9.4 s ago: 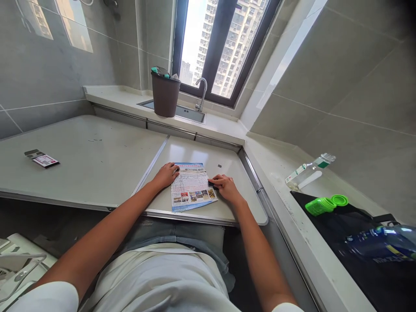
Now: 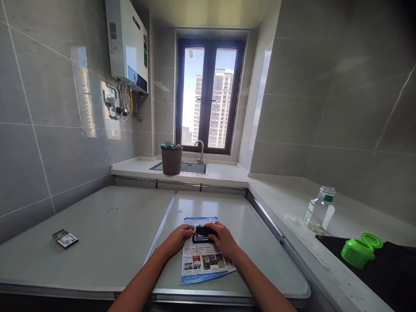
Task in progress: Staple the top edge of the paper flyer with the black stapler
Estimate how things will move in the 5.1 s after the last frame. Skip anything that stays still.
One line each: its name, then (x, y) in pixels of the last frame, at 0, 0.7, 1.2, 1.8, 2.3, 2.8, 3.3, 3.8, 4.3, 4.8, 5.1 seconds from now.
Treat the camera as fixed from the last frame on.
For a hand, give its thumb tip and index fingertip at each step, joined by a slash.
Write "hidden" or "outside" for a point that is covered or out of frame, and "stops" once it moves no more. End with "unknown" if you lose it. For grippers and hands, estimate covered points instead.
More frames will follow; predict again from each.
black stapler: (204, 234) (206, 234) (207, 234) (204, 234) (204, 234) (211, 229) (210, 236) (216, 237) (210, 237) stops
left hand: (196, 236)/(199, 237) (192, 244)/(195, 240) (193, 244)/(196, 237) (192, 225)/(190, 229) (190, 226)/(192, 230) (184, 233)/(188, 223) (188, 221)/(190, 220) (192, 239)/(188, 247) (192, 230)/(197, 223) (185, 220)/(186, 224) (183, 217)/(183, 213)
right hand: (211, 237)/(204, 228) (214, 232)/(217, 237) (214, 232)/(216, 233) (212, 242)/(206, 231) (215, 235)/(201, 228) (213, 234)/(212, 228) (209, 242)/(210, 237) (187, 243)/(180, 234) (200, 229)/(192, 229) (233, 227)/(228, 226) (231, 226)/(225, 223)

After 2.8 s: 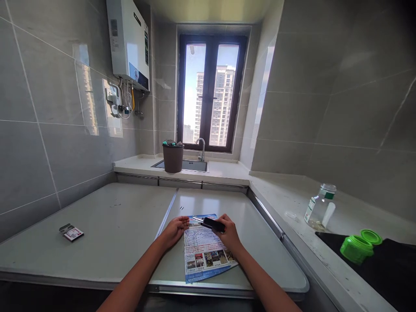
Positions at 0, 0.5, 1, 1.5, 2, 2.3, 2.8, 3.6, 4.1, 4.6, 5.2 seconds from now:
black stapler: (212, 224) (211, 232) (216, 233) (210, 233) (212, 232) (212, 232) (212, 232) (209, 230) (210, 231) (211, 230) (216, 225)
left hand: (186, 228)/(189, 219) (189, 217)/(191, 216) (193, 234)/(189, 241) (193, 225)/(198, 218) (186, 216)/(187, 219) (184, 213)/(185, 209) (180, 215)/(181, 216) (196, 228)/(196, 230) (198, 232)/(200, 233) (199, 232)/(201, 232) (197, 225)/(199, 227)
right hand: (214, 230)/(212, 224) (210, 237)/(211, 232) (188, 238)/(181, 229) (201, 224)/(193, 225) (234, 223)/(228, 222) (231, 222)/(225, 220) (229, 218)/(225, 217) (210, 235)/(207, 225) (211, 235)/(208, 225) (211, 235)/(208, 225) (214, 229)/(214, 219)

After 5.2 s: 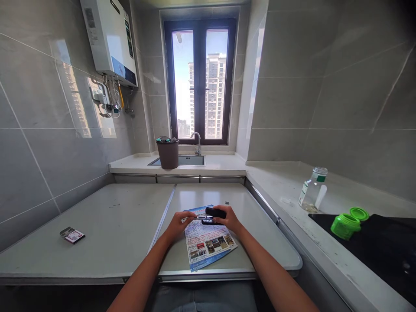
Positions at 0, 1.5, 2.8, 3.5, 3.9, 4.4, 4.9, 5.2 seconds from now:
printed paper flyer: (208, 237) (204, 237) (204, 238) (205, 240) (226, 236) (230, 234) stops
black stapler: (214, 216) (224, 211) (222, 211) (202, 220) (221, 220) (226, 222) stops
left hand: (195, 218)/(197, 219) (192, 220)/(195, 219) (192, 221)/(196, 220) (186, 220)/(193, 217) (186, 220)/(192, 217) (172, 206)/(174, 211) unknown
right hand: (212, 220)/(211, 211) (231, 215)/(222, 206) (227, 215)/(219, 204) (205, 226)/(208, 223) (225, 227)/(225, 222) (249, 211)/(252, 218) stops

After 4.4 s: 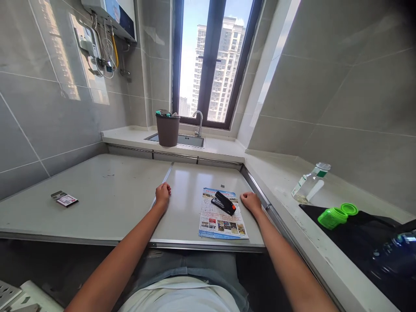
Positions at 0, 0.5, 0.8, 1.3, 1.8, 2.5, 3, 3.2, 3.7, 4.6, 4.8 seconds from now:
printed paper flyer: (221, 214) (221, 214) (221, 214) (221, 214) (214, 210) (168, 212) (170, 212) (170, 212) (170, 212) (202, 209) (204, 209)
black stapler: (224, 204) (224, 204) (224, 204) (224, 204) (224, 204) (224, 204) (224, 204) (224, 204) (224, 204) (206, 197) (206, 197)
right hand: (242, 195)/(243, 202) (242, 196)/(242, 202) (241, 196)/(242, 202) (233, 193)/(235, 199) (213, 192)/(211, 187) (173, 188)/(174, 182) (228, 190)/(228, 194) (236, 195)/(236, 199) (211, 189)/(213, 193) (205, 203)/(207, 201) (206, 202)/(206, 197)

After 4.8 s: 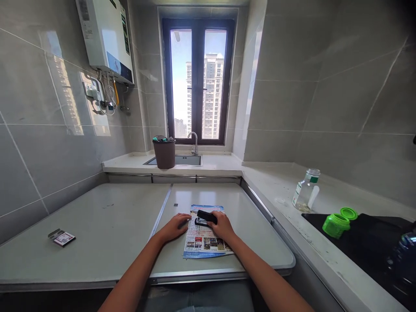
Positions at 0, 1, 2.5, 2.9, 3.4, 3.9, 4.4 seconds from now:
left hand: (187, 229)/(193, 220) (191, 227)/(191, 225) (198, 213)/(196, 211) (202, 209)/(200, 204) (177, 210)/(181, 211) (178, 205)/(181, 207) (187, 206)/(186, 207)
right hand: (208, 223)/(208, 217) (204, 223)/(206, 216) (201, 215)/(197, 207) (207, 206)/(207, 205) (223, 201)/(225, 204) (217, 200)/(216, 200) (201, 225)/(198, 210)

